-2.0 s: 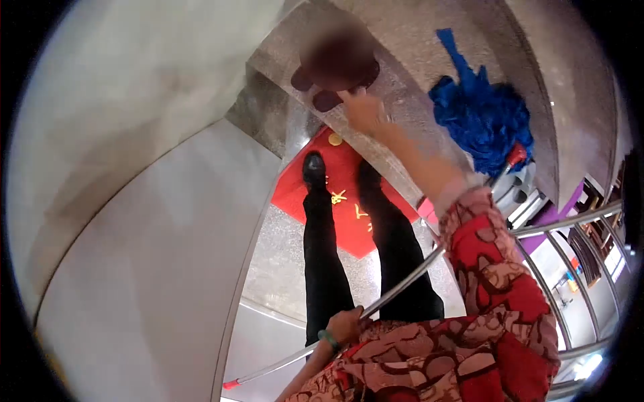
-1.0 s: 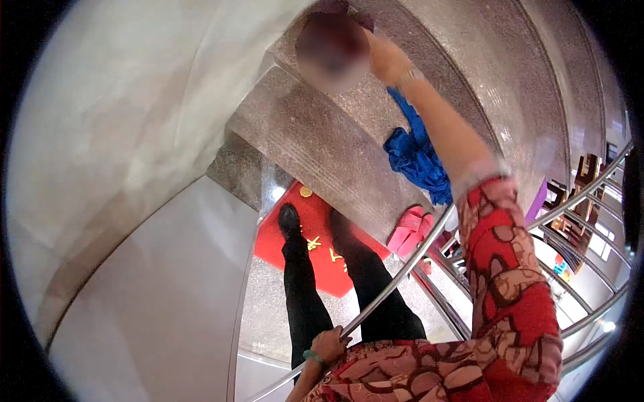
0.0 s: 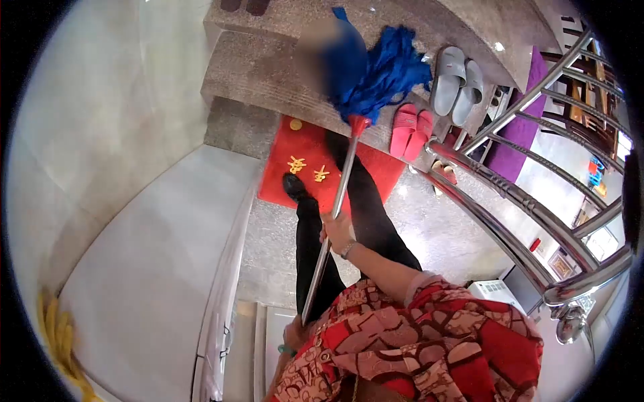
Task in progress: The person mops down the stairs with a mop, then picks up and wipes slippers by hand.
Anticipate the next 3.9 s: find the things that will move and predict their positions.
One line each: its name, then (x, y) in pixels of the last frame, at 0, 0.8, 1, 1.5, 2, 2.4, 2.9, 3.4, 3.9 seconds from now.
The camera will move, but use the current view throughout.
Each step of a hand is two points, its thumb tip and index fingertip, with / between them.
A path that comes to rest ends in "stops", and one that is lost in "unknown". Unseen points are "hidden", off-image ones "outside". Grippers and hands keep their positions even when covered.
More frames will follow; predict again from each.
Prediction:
blue mop with steel handle: (358, 124) (228, 53) (212, 57) (355, 116) (223, 48) (356, 71) (321, 47) (349, 83) (398, 107)
left hand: (311, 321)/(303, 322) (307, 263)/(302, 270) (301, 257)/(298, 264) (351, 318)/(342, 317) (300, 250)/(296, 259) (358, 292)/(347, 292) (341, 280)/(330, 285) (339, 285)/(328, 288) (323, 320)/(314, 320)
right hand: (322, 212)/(327, 216) (248, 147)/(255, 141) (239, 146)/(246, 144) (344, 210)/(350, 209) (241, 140)/(250, 136) (344, 172)/(351, 171) (311, 156)/(318, 145) (325, 173)/(332, 170) (347, 215)/(352, 213)

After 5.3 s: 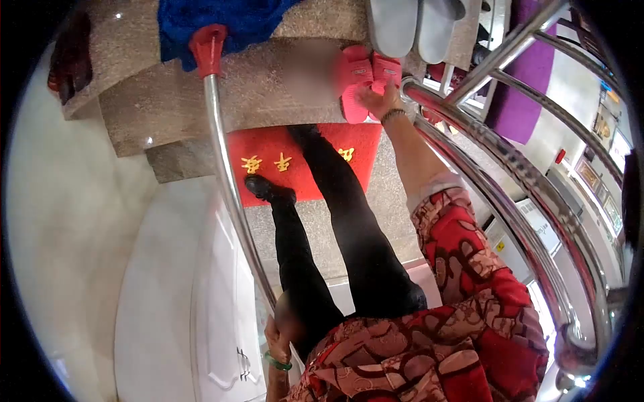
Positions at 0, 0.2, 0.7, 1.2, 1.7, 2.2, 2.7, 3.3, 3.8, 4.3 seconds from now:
blue mop with steel handle: (207, 48) (196, 51) (197, 79) (159, 115) (155, 115) (178, 90) (169, 104) (169, 100) (171, 102) (163, 108)
pink slide slipper: (355, 82) (355, 79) (321, 111) (71, 134) (76, 113) (147, 50) (92, 127) (72, 122) (91, 126) (96, 128)
pink slide slipper: (386, 75) (388, 72) (338, 162) (191, 39) (197, 14) outside outside stops
left hand: (287, 324)/(288, 314) (285, 325)/(287, 322) (251, 323)/(267, 316) (202, 202)/(203, 201) (185, 198)/(185, 192) (208, 165)/(199, 156) (191, 148)/(196, 150) (188, 142)/(191, 146) (192, 145)/(193, 142) (183, 153)/(184, 146)
right hand: (390, 79)/(376, 83) (379, 63)/(369, 64) (385, 121)/(354, 112) (165, 85)/(183, 71) (153, 70)/(170, 54) (284, 35)/(270, 17) (210, 85)/(232, 65) (156, 86)/(136, 53) (189, 94)/(170, 70) (190, 92)/(174, 79)

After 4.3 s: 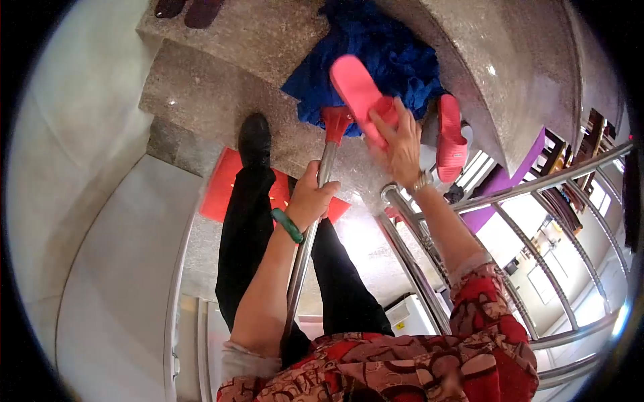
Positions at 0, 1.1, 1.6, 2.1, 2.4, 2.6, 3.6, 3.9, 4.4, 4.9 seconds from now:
blue mop with steel handle: (335, 122) (348, 98) (355, 100) (368, 111) (378, 118) (384, 122) (372, 123) (349, 116) (332, 107) (339, 100)
pink slide slipper: (363, 99) (338, 6) (355, 36) (400, 43) (424, 123) (427, 130) (374, 71) (363, 78) (347, 55) (353, 30)
left hand: (337, 185)/(329, 174) (348, 171)/(340, 161) (358, 161)/(350, 155) (366, 169)/(359, 160) (371, 176)/(366, 165) (376, 178)/(371, 167) (371, 175)/(366, 165) (350, 177)/(343, 167) (331, 171)/(324, 157) (338, 163)/(331, 149)
right hand: (368, 134)/(370, 111) (340, 37)/(343, 19) (360, 60)/(359, 43) (409, 68)/(402, 54) (454, 135)/(445, 126) (458, 138)/(450, 131) (362, 107)/(371, 68) (356, 108)/(347, 77) (340, 82)/(333, 58) (340, 51)/(336, 29)

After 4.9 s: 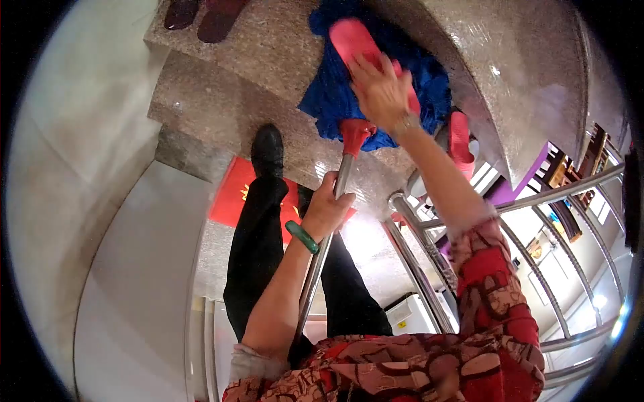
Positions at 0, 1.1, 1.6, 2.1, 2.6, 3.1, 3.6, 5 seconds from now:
blue mop with steel handle: (354, 135) (346, 129) (343, 122) (332, 114) (333, 116) (343, 123) (339, 127) (327, 113)
pink slide slipper: (370, 64) (352, 67) (404, 99) (444, 154) (442, 138) (356, 44) (367, 66) (425, 123)
left hand: (352, 195)/(345, 181) (348, 189)/(341, 175) (367, 197)/(359, 187) (390, 204)/(382, 195) (384, 198)/(378, 188) (367, 181)/(359, 172) (367, 188)/(360, 176) (377, 204)/(368, 193)
right hand: (356, 85)/(353, 62) (345, 96)/(340, 74) (404, 96)/(400, 69) (469, 157)/(459, 149) (435, 150)/(446, 126) (348, 62)/(343, 44) (362, 89)/(355, 75) (445, 118)/(430, 99)

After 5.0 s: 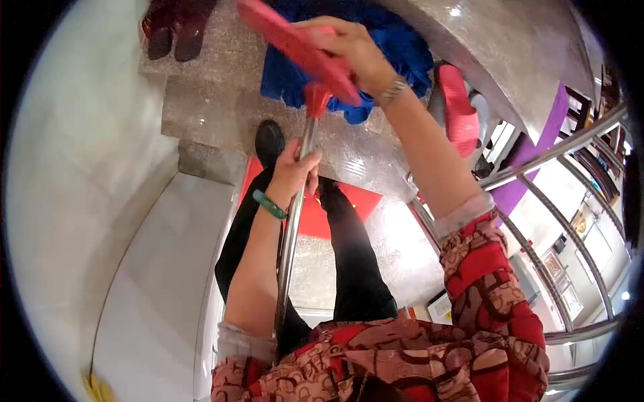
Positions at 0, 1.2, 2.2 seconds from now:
blue mop with steel handle: (317, 98) (260, 101) (260, 101)
pink slide slipper: (300, 50) (419, 134) (154, 205)
pink slide slipper: (459, 110) hidden (399, 73)
left hand: (320, 154)/(315, 147) (415, 194)/(407, 173) (161, 218)/(160, 208)
right hand: (314, 36)/(298, 28) (451, 133)/(437, 123) (381, 116)/(389, 87)

